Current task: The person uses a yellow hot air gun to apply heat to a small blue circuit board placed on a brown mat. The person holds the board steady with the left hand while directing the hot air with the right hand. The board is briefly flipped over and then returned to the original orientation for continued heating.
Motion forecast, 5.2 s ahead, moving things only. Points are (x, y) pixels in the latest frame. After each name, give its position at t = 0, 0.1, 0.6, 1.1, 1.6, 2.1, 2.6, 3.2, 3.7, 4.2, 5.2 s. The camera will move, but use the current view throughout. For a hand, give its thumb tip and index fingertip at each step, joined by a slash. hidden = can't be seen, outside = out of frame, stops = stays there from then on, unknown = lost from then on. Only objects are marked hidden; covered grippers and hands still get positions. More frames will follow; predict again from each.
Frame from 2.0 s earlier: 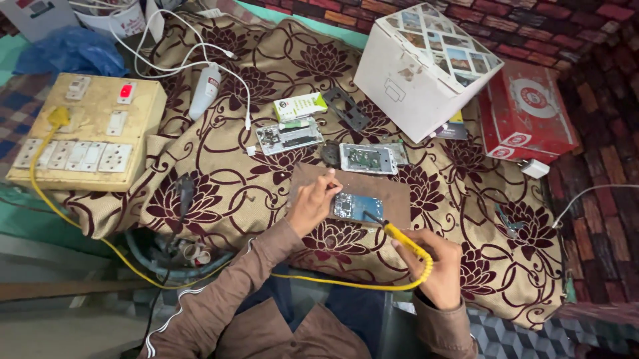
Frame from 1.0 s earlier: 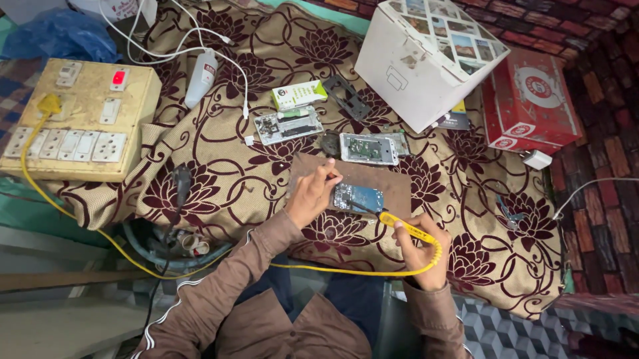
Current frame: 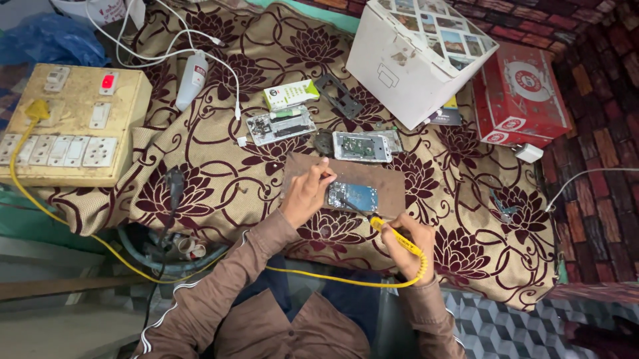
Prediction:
yellow soldering iron: (384, 228) (384, 228) (380, 229) (381, 228) (383, 227) (376, 231) (371, 228) (370, 230) (373, 232) (383, 229) (376, 233)
right hand: (385, 226)/(392, 231) (386, 226)/(392, 232) (376, 226)/(383, 233) (378, 225)/(385, 237) (383, 223)/(385, 233) (376, 228)/(379, 235) (369, 229)/(374, 231) (366, 231)/(372, 231) (371, 230)/(374, 233) (381, 227)/(384, 234) (374, 233)/(379, 236)

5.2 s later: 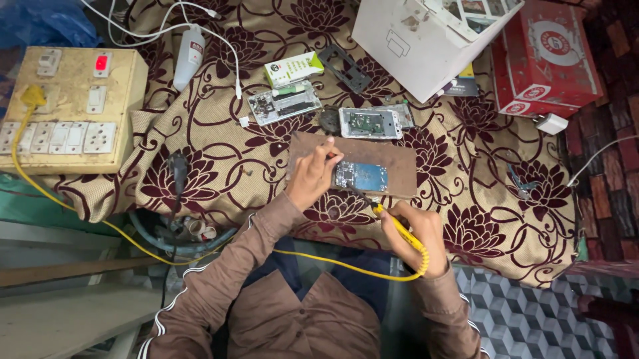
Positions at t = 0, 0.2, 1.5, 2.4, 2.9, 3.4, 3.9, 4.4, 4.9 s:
yellow soldering iron: (385, 215) (384, 214) (361, 218) (420, 202) (421, 207) (423, 204) (425, 202) (427, 200) (444, 181)
right hand: (383, 215)/(388, 218) (382, 214)/(387, 218) (355, 219)/(362, 219) (418, 198)/(424, 207) (421, 206)/(427, 215) (423, 201)/(428, 208) (425, 198)/(429, 207) (422, 200)/(426, 207) (446, 174)/(445, 185)

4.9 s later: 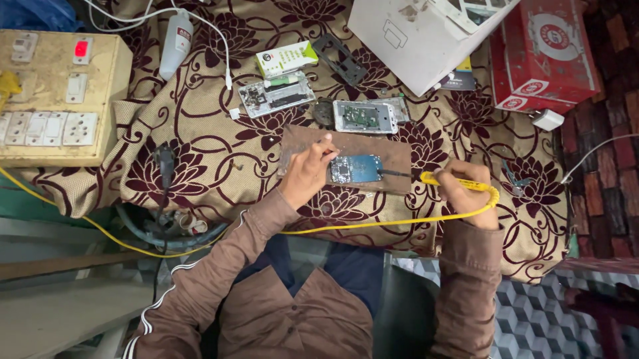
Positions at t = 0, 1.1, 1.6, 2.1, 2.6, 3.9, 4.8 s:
yellow soldering iron: (437, 179) (428, 193) (433, 194) (427, 192) (431, 187) (425, 199) (424, 197)
left hand: (327, 155)/(328, 137) (326, 156)/(327, 130) (322, 153)/(324, 126) (321, 152)/(315, 134) (320, 152)/(314, 135) (319, 157)/(331, 129) (323, 154)/(320, 131)
right hand: (440, 172)/(438, 184) (425, 191)/(432, 199) (439, 190)/(438, 199) (429, 189)/(430, 198) (433, 182)/(433, 192) (424, 203)/(426, 203) (424, 198)/(426, 203)

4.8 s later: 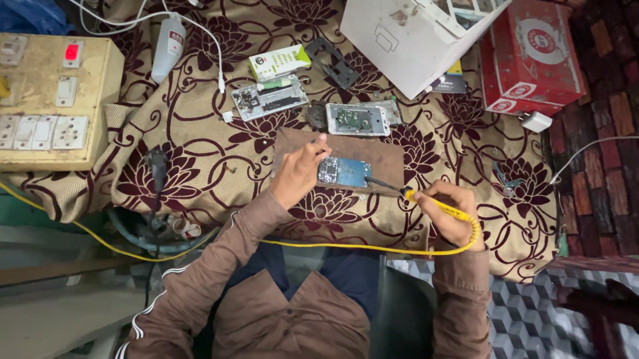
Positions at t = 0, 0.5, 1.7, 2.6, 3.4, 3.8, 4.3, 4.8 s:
left hand: (318, 156)/(315, 134) (317, 158)/(318, 133) (317, 162)/(307, 147) (315, 160)/(318, 134) stops
right hand: (418, 199)/(420, 204) (425, 193)/(427, 205) (427, 197)/(428, 204) (421, 198)/(423, 204) (432, 190)/(426, 201) (420, 196)/(420, 200) stops

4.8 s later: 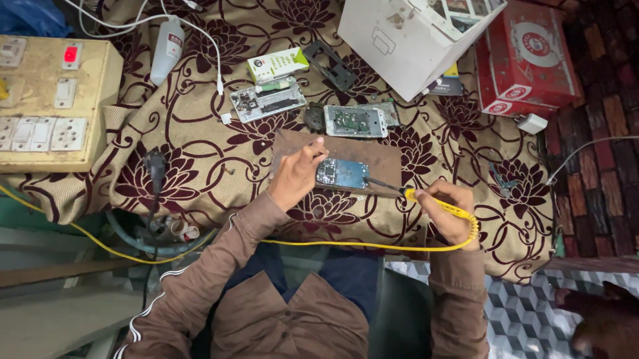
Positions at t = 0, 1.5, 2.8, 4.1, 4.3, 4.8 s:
left hand: (313, 161)/(320, 138) (317, 159)/(320, 138) (315, 161)/(308, 147) (316, 159)/(309, 144) (317, 158)/(310, 142) (316, 158)/(312, 139)

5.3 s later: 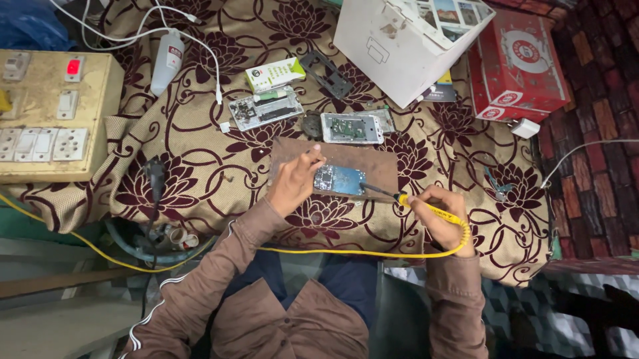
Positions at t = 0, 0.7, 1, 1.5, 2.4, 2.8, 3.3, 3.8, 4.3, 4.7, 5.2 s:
yellow soldering iron: (413, 202) (414, 201) (410, 203) (410, 204) (409, 204) (406, 206) (410, 205) (407, 206) (397, 209) (385, 204) (364, 233)
left hand: (311, 169)/(310, 147) (311, 169)/(313, 143) (310, 170)/(316, 143) (311, 169)/(315, 145) (312, 169)/(310, 145) (311, 170)/(303, 154) (309, 172)/(305, 154) (312, 169)/(302, 157) (312, 172)/(303, 158) (303, 159)/(288, 147) (280, 135)/(269, 120)
right hand: (412, 202)/(416, 211) (415, 195)/(417, 208) (409, 202)/(409, 205) (410, 201)/(416, 211) (411, 200)/(414, 211) (406, 205)/(407, 210) (413, 198)/(414, 209) (407, 199)/(411, 207) (414, 182)/(404, 182) (410, 187)/(395, 175) (392, 160)/(364, 136)

